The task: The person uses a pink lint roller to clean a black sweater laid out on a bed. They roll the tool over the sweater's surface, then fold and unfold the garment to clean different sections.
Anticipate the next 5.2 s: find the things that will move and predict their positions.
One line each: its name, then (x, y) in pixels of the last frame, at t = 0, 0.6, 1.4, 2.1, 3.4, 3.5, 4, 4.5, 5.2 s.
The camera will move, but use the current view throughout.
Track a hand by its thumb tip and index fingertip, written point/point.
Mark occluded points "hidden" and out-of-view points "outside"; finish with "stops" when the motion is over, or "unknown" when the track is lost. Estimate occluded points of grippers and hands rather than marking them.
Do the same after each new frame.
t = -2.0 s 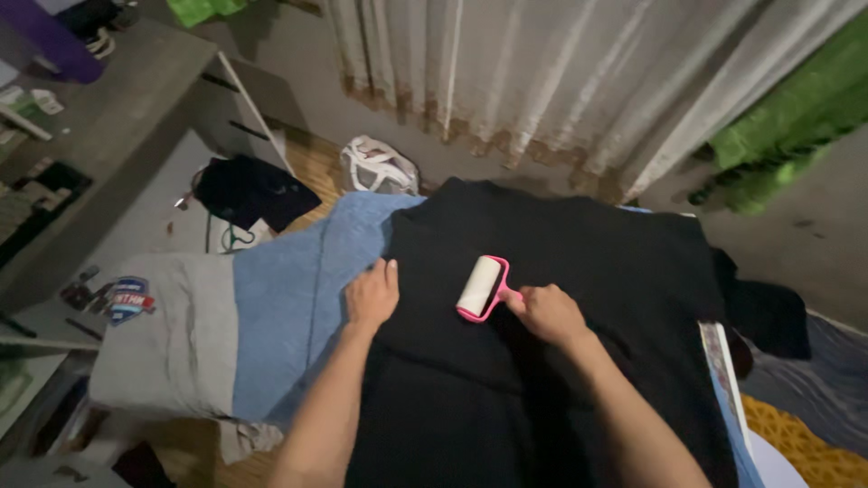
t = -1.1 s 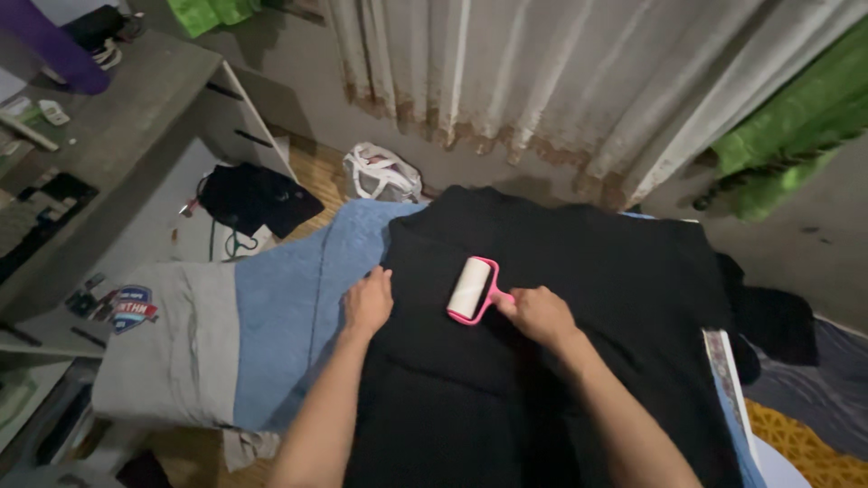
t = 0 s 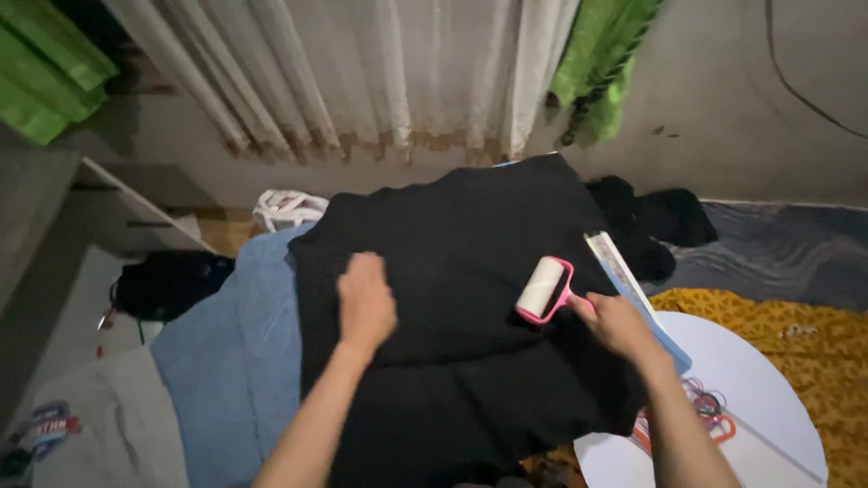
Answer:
pink lint roller: (551, 293) (577, 330) (574, 331) (565, 289) (566, 277) (556, 282) (568, 288) stops
black sweater: (454, 325) (454, 325) (454, 325) (454, 325) (460, 313) (457, 312) (464, 302) (455, 283) (456, 285)
left hand: (385, 291)/(377, 260) (537, 354)/(538, 296) (541, 356)/(540, 296) (552, 347)/(537, 291) (333, 346)/(297, 346) (337, 343)/(289, 335) (499, 259)/(492, 228) (545, 207)/(538, 171) (521, 162)/(525, 160)
right hand: (570, 299)/(590, 314) (587, 345)/(584, 364) (581, 357)/(575, 362) (577, 308)/(577, 323) (568, 313)/(571, 303) (561, 318)/(566, 303) (618, 278)/(621, 273) (612, 241)/(616, 228) (642, 209)/(619, 208)

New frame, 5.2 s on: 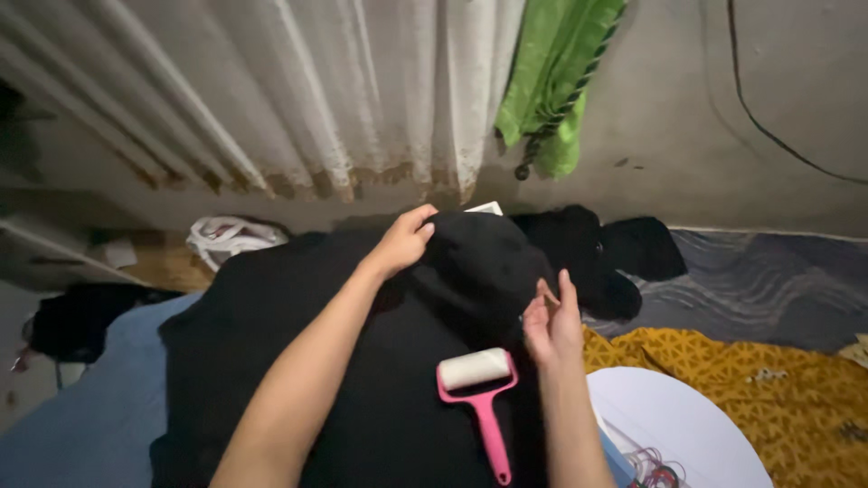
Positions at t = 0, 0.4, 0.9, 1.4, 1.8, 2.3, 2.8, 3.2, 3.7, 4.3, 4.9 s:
pink lint roller: (479, 388) (479, 388) (479, 388) (479, 388) (479, 388) (479, 388) (475, 385) (511, 383) (492, 424) (468, 380) (462, 354)
black sweater: (359, 373) (357, 383) (335, 409) (355, 400) (351, 419) (341, 427) (362, 413) (361, 414) (351, 433) (367, 416) (347, 445)
left hand: (433, 228)/(439, 226) (384, 267)/(387, 254) (460, 252)/(444, 242) (433, 291)/(439, 271) (386, 247)/(370, 236) (163, 429)/(163, 404) (189, 444)/(189, 439) outside/(235, 486) outside/(280, 478) (236, 436)/(234, 439) (281, 485)/outside
right hand: (569, 279)/(545, 278) (501, 265)/(505, 247) (422, 320)/(413, 310) (397, 374)/(385, 354) (396, 379)/(385, 351) (392, 419)/(352, 379) (462, 407)/(487, 387) (486, 403)/(510, 412) (460, 439)/(477, 443) (437, 412)/(467, 410) (462, 378)/(480, 378)

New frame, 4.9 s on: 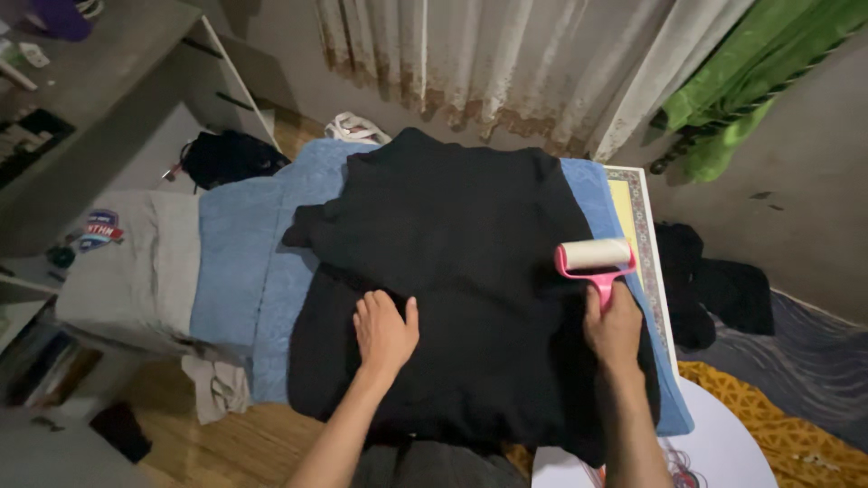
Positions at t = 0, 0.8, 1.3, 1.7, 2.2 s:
pink lint roller: (597, 267) (505, 183) (542, 163) (501, 213) (532, 204)
black sweater: (468, 298) (448, 288) (455, 284) stops
left hand: (412, 301)/(389, 306) (390, 319)/(375, 318) (406, 303)/(397, 289) (479, 301)/(472, 258) (442, 308)/(418, 252)
right hand: (590, 285)/(603, 293) (525, 208)/(530, 191) (543, 189)/(554, 177) (508, 237)/(518, 212) (537, 234)/(543, 210)

